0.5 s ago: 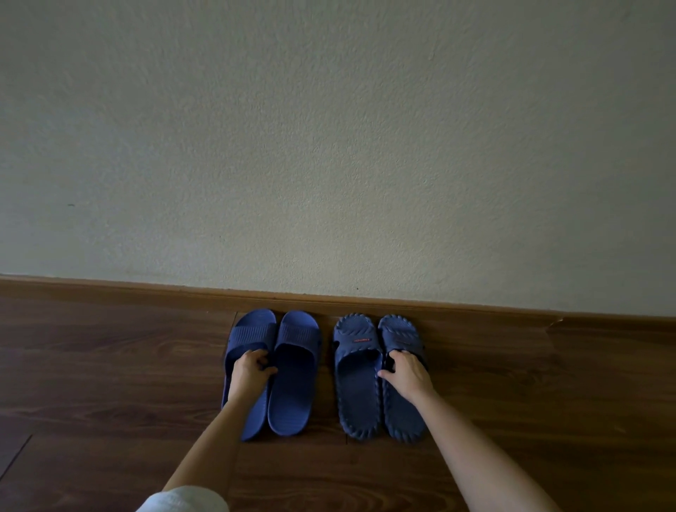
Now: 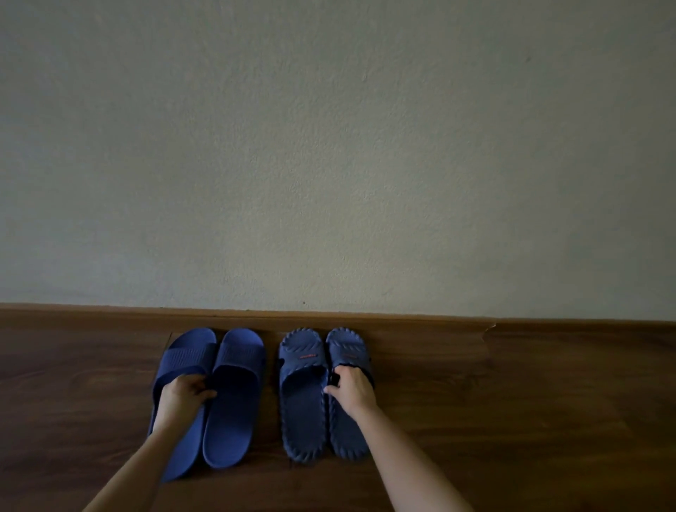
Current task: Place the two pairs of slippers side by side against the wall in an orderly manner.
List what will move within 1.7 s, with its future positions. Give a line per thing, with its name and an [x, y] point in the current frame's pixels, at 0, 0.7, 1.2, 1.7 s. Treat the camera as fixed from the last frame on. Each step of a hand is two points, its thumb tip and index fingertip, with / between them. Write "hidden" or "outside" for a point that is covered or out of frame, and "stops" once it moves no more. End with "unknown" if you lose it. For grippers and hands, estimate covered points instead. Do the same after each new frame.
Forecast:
left hand: [210, 395]/[209, 395] [214, 383]/[208, 402] [212, 382]/[209, 400] [215, 374]/[211, 387]
right hand: [325, 387]/[336, 367] [327, 377]/[336, 389] stops

